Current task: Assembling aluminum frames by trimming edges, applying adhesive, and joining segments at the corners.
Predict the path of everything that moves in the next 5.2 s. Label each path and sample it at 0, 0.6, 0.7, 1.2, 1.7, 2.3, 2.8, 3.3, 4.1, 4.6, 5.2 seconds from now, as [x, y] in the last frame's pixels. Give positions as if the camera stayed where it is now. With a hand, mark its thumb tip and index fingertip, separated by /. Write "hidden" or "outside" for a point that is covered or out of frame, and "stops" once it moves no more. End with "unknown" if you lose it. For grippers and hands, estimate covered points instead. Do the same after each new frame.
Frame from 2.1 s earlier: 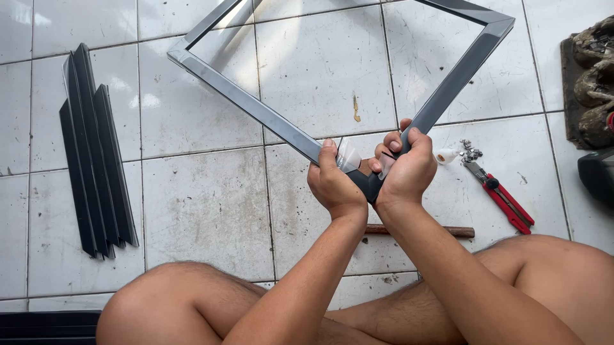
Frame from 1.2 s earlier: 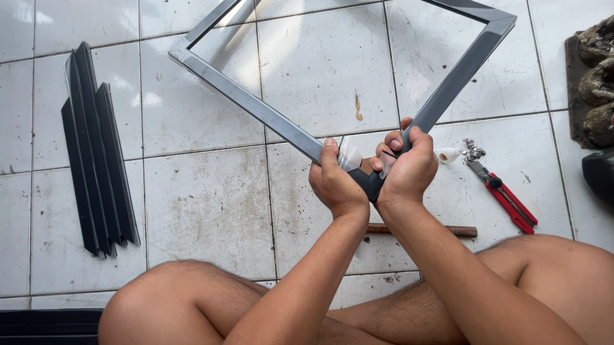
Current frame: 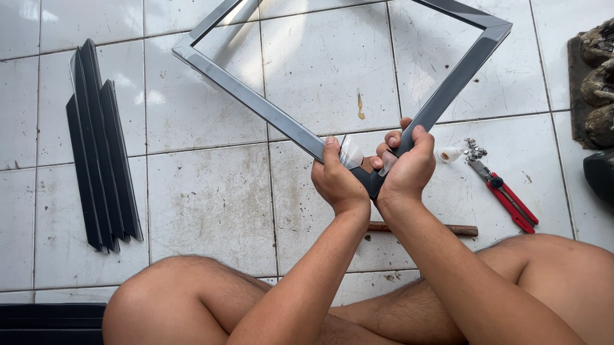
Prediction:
dark gray rectangular frame: [342, 58] [341, 55] [338, 54] [336, 51] [329, 51] [314, 52] [309, 64] [315, 62] [313, 61] [324, 62] [325, 63]
red utility knife: [504, 196] [504, 196] [504, 196] [504, 196] [504, 196] [504, 196] [527, 173] [403, 198] [396, 195] [393, 195] [398, 202]
left hand: [336, 139]/[344, 148] [327, 135]/[335, 141] [317, 136]/[332, 143] [309, 131]/[329, 143] [308, 128]/[328, 143] [300, 127]/[324, 138] [295, 129]/[319, 140] [309, 128]/[321, 134] [312, 130]/[331, 139] [313, 132]/[332, 141] [313, 132]/[334, 143]
right hand: [419, 128]/[407, 119] [420, 123]/[400, 115] [417, 125]/[390, 119] [368, 194]/[361, 155] [355, 204]/[367, 171] [493, 187]/[506, 171] [509, 171]/[522, 172] [395, 206]/[391, 187] [388, 200]/[382, 184] [387, 201]/[382, 188] [392, 204]/[390, 194]

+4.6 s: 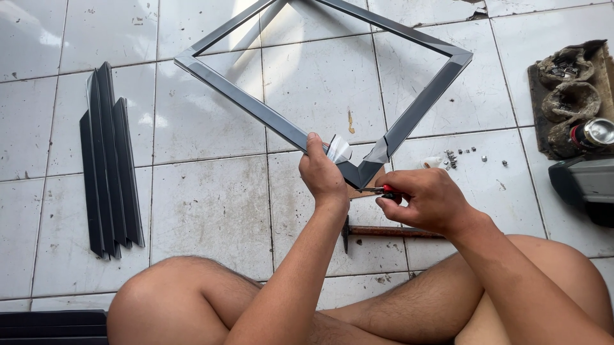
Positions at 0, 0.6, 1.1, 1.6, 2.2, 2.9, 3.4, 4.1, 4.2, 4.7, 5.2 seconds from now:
dark gray rectangular frame: [323, 73] [324, 74] [316, 71] [328, 73] [323, 75] [335, 81] [358, 51] [284, 25] [220, 33] [180, 53] [174, 69]
red utility knife: [387, 192] [391, 198] [394, 202] [390, 217] [397, 220] [388, 232] stops
small white glue bottle: [432, 163] [432, 163] [432, 163] [432, 163] [432, 163] [432, 163] [432, 163] [432, 163] [432, 163] [432, 163] [427, 150]
left hand: [313, 134]/[330, 145] [313, 134]/[332, 146] [314, 134]/[333, 146] [313, 135]/[332, 146] [313, 138]/[330, 146] [308, 145]/[321, 151] [312, 140]/[326, 145] [325, 110]/[345, 105] [331, 109]/[328, 120] [318, 114]/[335, 103] [312, 111]/[328, 97]
right hand: [382, 197]/[376, 187] [386, 200]/[384, 191] [391, 216]/[388, 206] [368, 197]/[364, 205] [399, 171]/[377, 211] [414, 135]/[401, 131] [433, 127]/[417, 127] [327, 142]/[304, 102] [357, 138]/[324, 104] [429, 189]/[458, 150] [421, 151]/[412, 148]

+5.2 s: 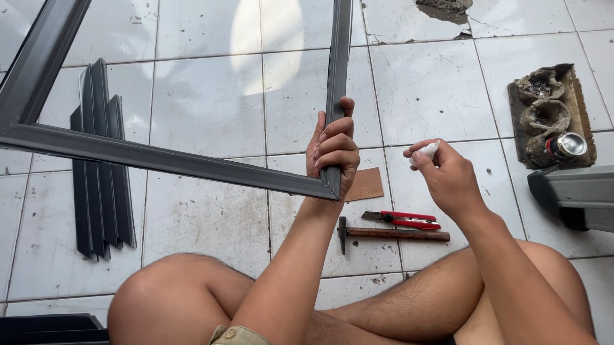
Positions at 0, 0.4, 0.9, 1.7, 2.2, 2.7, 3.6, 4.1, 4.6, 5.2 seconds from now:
dark gray rectangular frame: [192, 62] [188, 78] [189, 80] [191, 81] [189, 80] [184, 80] [328, 34] [358, 28] [388, 50] [363, 62]
small white glue bottle: [425, 152] [360, 200] [355, 200] [354, 198] [354, 198] [359, 192] [423, 158] hidden hidden hidden
left hand: [321, 110]/[338, 97] [316, 111]/[333, 98] [314, 109]/[331, 95] [314, 108]/[331, 94] [314, 108]/[331, 95] [312, 107]/[329, 93] [280, 103]/[291, 102] [292, 112]/[299, 113] [368, 173]/[333, 121] [332, 130]/[328, 136]
right hand: [420, 153]/[411, 151] [357, 211]/[353, 204] [348, 214]/[347, 203] [346, 210]/[347, 198] [344, 212]/[343, 200] [351, 208]/[353, 193] [419, 160]/[426, 152] [442, 154]/[412, 117] [461, 114]/[443, 117] [439, 121]/[422, 125]

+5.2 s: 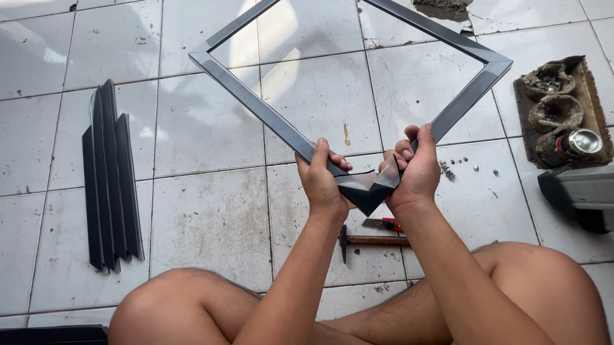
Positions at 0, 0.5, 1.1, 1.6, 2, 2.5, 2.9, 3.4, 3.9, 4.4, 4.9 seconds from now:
dark gray rectangular frame: [349, 69] [345, 74] [347, 70] [348, 64] [348, 60] [347, 62] [344, 63] [331, 74] [317, 89] [297, 88] [296, 88]
left hand: [321, 140]/[319, 145] [321, 145]/[317, 150] [319, 145]/[317, 149] [318, 144]/[317, 147] [317, 142]/[316, 143] [316, 143]/[314, 143] [317, 145]/[314, 143] [314, 149]/[309, 147] [310, 153]/[309, 157] [301, 150]/[296, 152] [300, 151]/[293, 150]

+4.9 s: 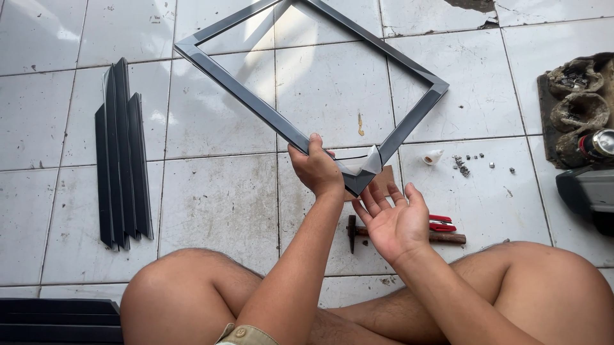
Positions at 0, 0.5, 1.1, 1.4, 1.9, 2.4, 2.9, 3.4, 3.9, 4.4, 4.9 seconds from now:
dark gray rectangular frame: [313, 75] [313, 77] [311, 77] [311, 76] [312, 78] [310, 77] [338, 83] [373, 60] [375, 72] [331, 86] [296, 95]
left hand: [314, 139]/[307, 138] [315, 139]/[308, 140] [314, 138]/[305, 137] [314, 140]/[304, 138] [315, 141]/[305, 139] [315, 142]/[304, 140] [310, 141]/[320, 144] [294, 126]/[317, 134] [340, 168]/[350, 164] [264, 154]/[275, 153] [309, 171]/[288, 164]
right hand: [413, 182]/[393, 184] [412, 181]/[391, 184] [387, 185]/[396, 195] [398, 187]/[377, 181] [410, 189]/[385, 188] [385, 176]/[387, 177] [437, 125]/[411, 121] [426, 131]/[416, 127] [413, 135]/[407, 130] [394, 144]/[387, 137] [355, 173]/[345, 195]

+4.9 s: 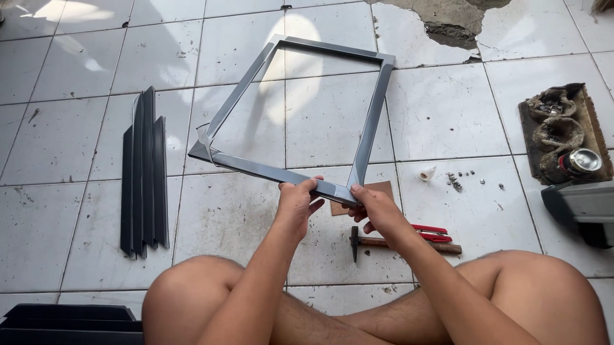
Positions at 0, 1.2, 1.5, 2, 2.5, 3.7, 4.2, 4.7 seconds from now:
dark gray rectangular frame: [305, 115] [324, 111] [328, 112] [340, 112] [354, 111] [313, 108] stops
left hand: [315, 182]/[297, 178] [370, 207]/[354, 204] [362, 191]/[354, 202] [317, 175]/[332, 187] [308, 169]/[321, 188] [266, 140]/[273, 135] [346, 199]/[322, 183] [350, 209]/[331, 186]
right hand: [358, 183]/[349, 205] [373, 171]/[371, 179] [371, 174]/[374, 182] [379, 168]/[374, 172] [391, 163]/[388, 165] [387, 189]/[371, 193] [375, 179]/[366, 190] [367, 188]/[364, 193]

